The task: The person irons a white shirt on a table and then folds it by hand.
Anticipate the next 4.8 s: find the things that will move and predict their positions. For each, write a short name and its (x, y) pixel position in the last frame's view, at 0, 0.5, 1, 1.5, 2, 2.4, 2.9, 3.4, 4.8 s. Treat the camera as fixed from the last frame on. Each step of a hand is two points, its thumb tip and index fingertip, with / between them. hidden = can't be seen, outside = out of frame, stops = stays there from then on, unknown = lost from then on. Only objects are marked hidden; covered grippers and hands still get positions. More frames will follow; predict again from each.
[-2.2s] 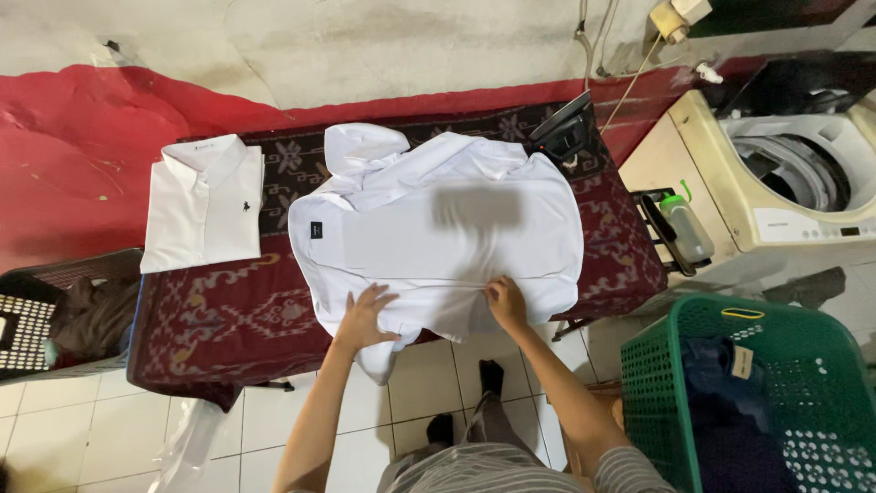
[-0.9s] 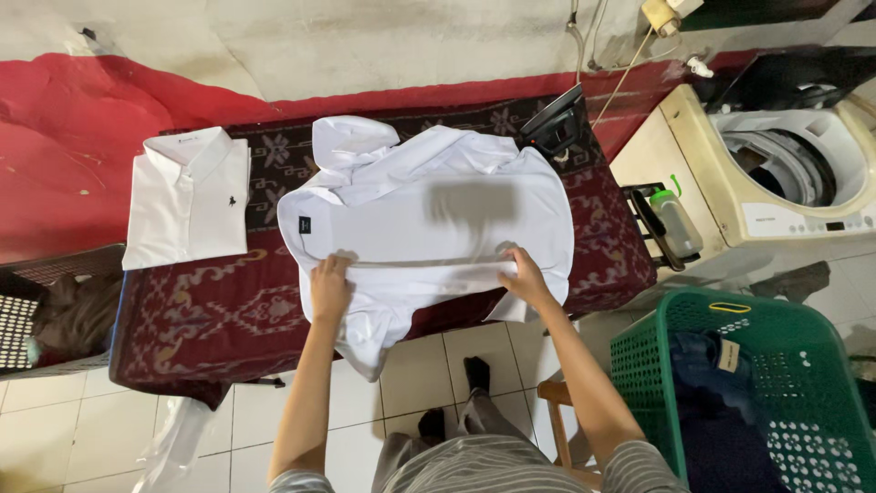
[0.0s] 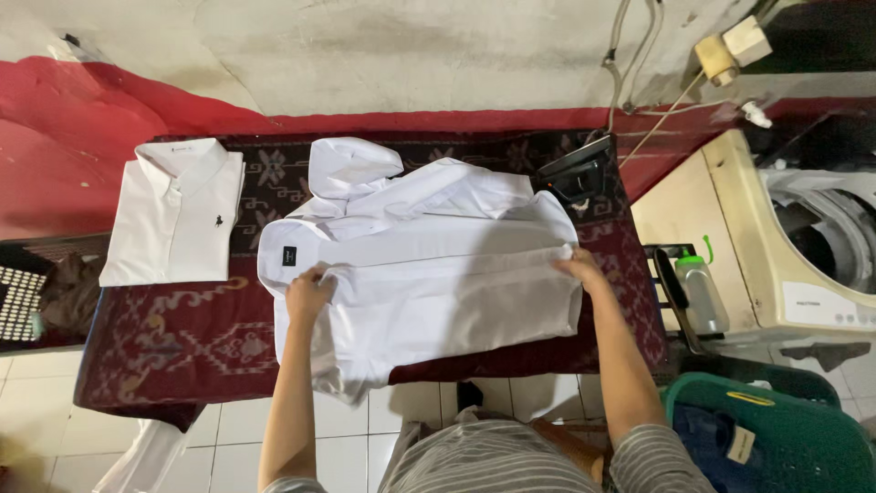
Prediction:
white shirt with black collar label: (418, 271) (421, 266) (420, 263) (423, 266) (425, 268) (421, 259) (419, 257) (416, 248) (415, 263)
left hand: (330, 280)/(321, 275) (321, 262)/(317, 263) (331, 257)/(324, 261) (304, 255)/(238, 270) (312, 282)/(296, 277) (302, 255)/(289, 253) (310, 288)/(299, 282) (290, 255)/(286, 253) (313, 339)/(302, 343)
right hand: (549, 259)/(553, 254) (543, 242)/(547, 240) (548, 237)/(552, 230) (539, 234)/(581, 222) (544, 231)/(551, 228) (546, 216)/(550, 211) (542, 229)/(546, 233) (544, 217)/(550, 217) (551, 303)/(552, 297)

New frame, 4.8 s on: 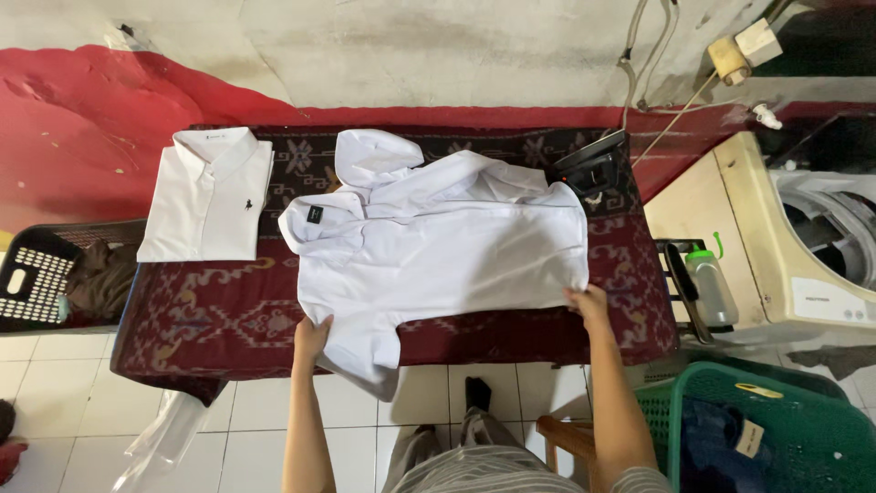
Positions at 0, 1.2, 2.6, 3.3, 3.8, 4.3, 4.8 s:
left hand: (334, 313)/(324, 318) (402, 336)/(421, 319) (441, 320)/(429, 288) (459, 290)/(449, 263) (398, 268)/(377, 242) (384, 233)/(375, 230) (378, 215)/(365, 186)
right hand: (562, 286)/(564, 281) (577, 319)/(585, 309) (491, 300)/(495, 274) (478, 281)/(478, 255) (549, 251)/(562, 225) (546, 220)/(559, 204) (558, 204)/(577, 206)

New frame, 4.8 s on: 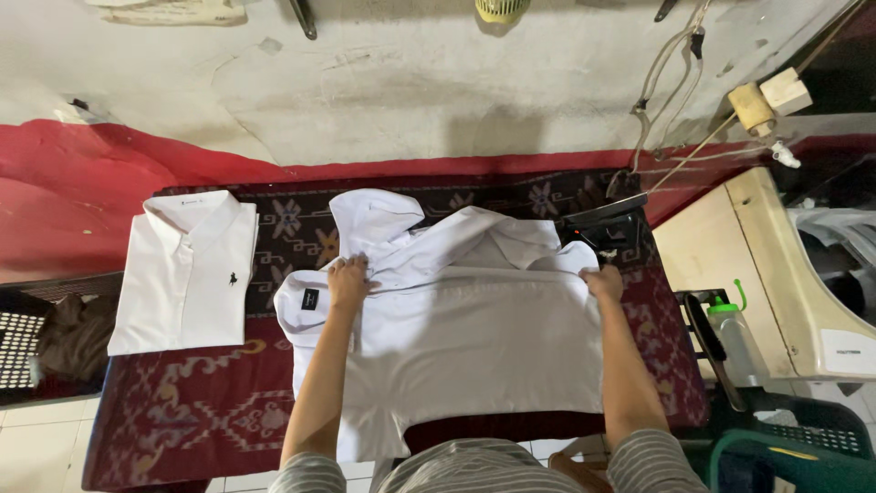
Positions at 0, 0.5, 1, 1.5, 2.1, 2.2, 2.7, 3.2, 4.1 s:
left hand: (379, 284)/(363, 253) (369, 262)/(363, 252) (444, 343)/(437, 309) (381, 340)/(376, 313) (332, 354)/(302, 344) (318, 358)/(287, 346) (297, 357)/(291, 367) (296, 327)/(270, 334) (295, 316)/(289, 311)
right hand: (575, 268)/(594, 268) (587, 256)/(591, 257) (456, 335)/(451, 304) (463, 327)/(460, 298) (465, 329)/(469, 293) (467, 329)/(471, 292) (471, 324)/(479, 289) (471, 320)/(477, 287) (325, 340)/(329, 312)

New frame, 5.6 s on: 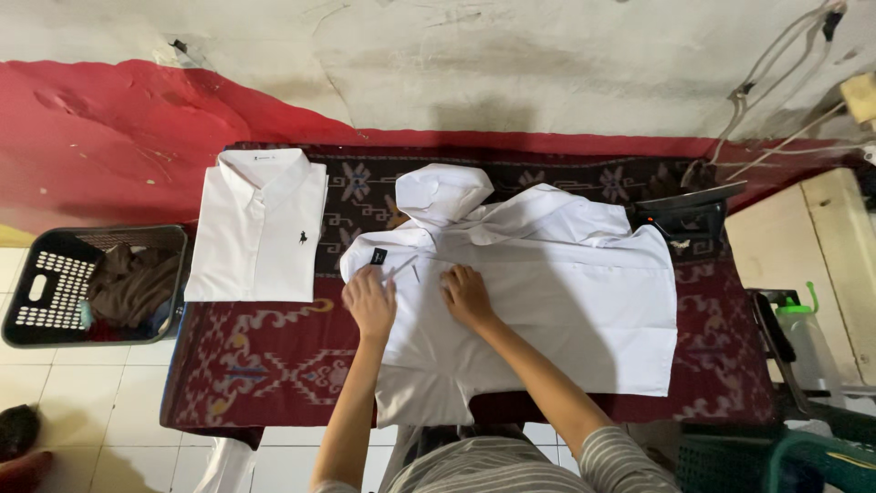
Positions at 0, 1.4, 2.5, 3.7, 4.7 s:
black clothes iron: (684, 216) (684, 216) (684, 216) (703, 225) (622, 349)
left hand: (390, 280)/(374, 271) (478, 330)/(466, 296) (466, 306)/(429, 275) (608, 338)/(609, 303) (554, 337)/(554, 311)
right hand: (442, 291)/(443, 278) (531, 311)/(532, 285) (631, 312)/(652, 291) (719, 228)/(722, 222) (633, 327)/(648, 333)

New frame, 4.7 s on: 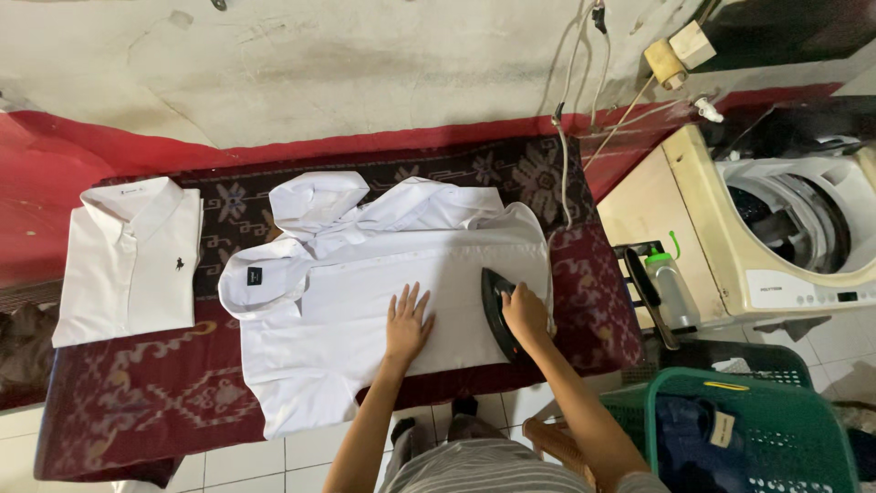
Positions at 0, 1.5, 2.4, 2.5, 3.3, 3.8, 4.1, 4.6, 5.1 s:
black clothes iron: (504, 315) (513, 289) (523, 318) (525, 312) (543, 290) (508, 312) (515, 297) (497, 300) (481, 300)
left hand: (432, 317)/(427, 292) (408, 315)/(402, 297) stops
right hand: (504, 293)/(519, 295) (513, 258)/(528, 262) (523, 287)/(539, 290) (527, 284)/(542, 290) (545, 263)/(562, 269) (506, 289)/(525, 290) (514, 272)/(531, 275) (494, 275)/(512, 275) (477, 276)/(493, 276)

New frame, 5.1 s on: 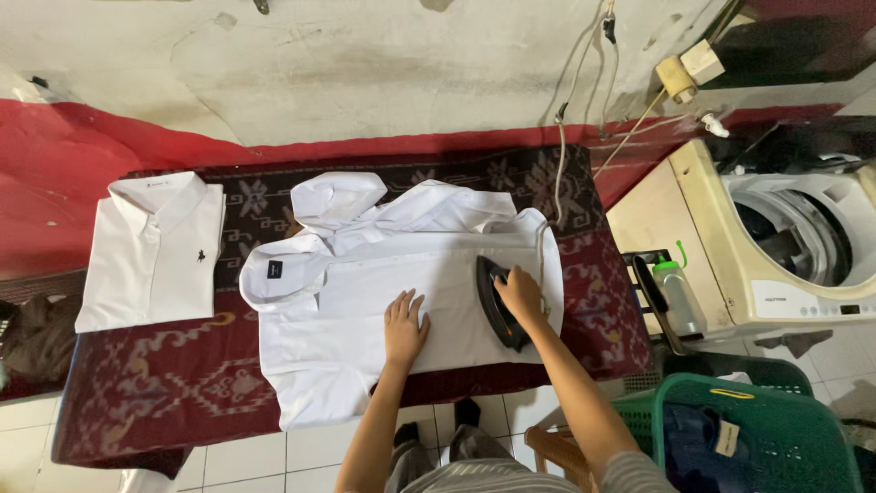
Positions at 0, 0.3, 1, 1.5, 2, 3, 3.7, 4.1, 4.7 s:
black clothes iron: (500, 301) (497, 301) (496, 311) (497, 302) (507, 293) (481, 302) (472, 288) (468, 301) (468, 314)
left hand: (425, 316)/(420, 297) (424, 317)/(419, 297) (424, 316)/(420, 299) (425, 316)/(421, 298) (424, 315)/(421, 297) (424, 311)/(421, 297) (385, 315)/(383, 300) stops
right hand: (496, 278)/(512, 278) (490, 276)/(506, 278) (489, 287)/(506, 288) (490, 275)/(505, 278) (500, 267)/(517, 270) (476, 280)/(492, 280) (466, 267)/(480, 268) (461, 280)/(477, 281) (461, 296)/(477, 291)

